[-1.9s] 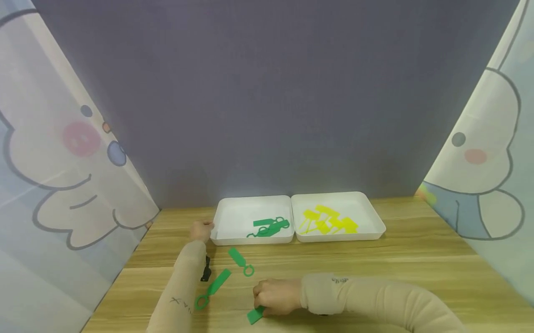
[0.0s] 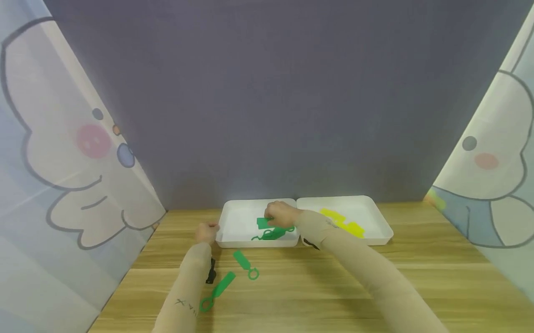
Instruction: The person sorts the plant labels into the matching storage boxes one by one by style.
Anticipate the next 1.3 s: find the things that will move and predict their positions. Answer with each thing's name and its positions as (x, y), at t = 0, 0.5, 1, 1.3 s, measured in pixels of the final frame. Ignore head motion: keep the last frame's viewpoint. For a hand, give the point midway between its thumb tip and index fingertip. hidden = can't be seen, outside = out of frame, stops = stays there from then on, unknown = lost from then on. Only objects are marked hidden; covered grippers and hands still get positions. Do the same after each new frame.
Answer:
green plant label with ring: (264, 222) (254, 227) (257, 229) (257, 233)
right hand: (265, 227) (255, 233) stops

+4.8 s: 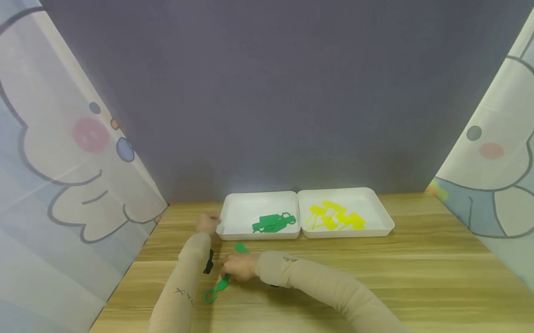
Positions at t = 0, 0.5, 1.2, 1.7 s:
green plant label with ring: (219, 286) (222, 281) (245, 240) (262, 213)
right hand: (224, 289) (228, 285) (249, 243) (266, 217)

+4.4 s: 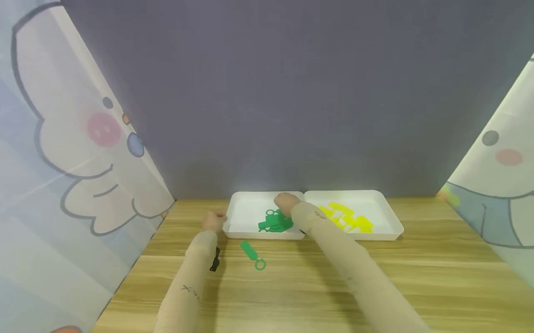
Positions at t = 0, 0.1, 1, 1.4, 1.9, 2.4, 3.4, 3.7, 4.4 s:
right hand: (281, 210) (280, 209) (262, 211) (255, 229) (251, 254) (246, 265) (248, 260) (248, 260) (250, 267)

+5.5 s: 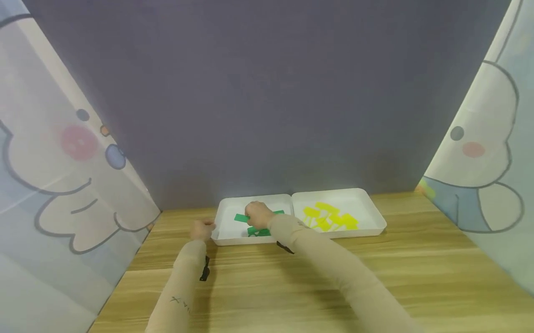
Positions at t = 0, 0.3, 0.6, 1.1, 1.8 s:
green plant label with ring: (244, 219) (238, 225) (236, 233) (239, 236) (243, 234)
right hand: (245, 226) (241, 231) (240, 236) (240, 236) (245, 232)

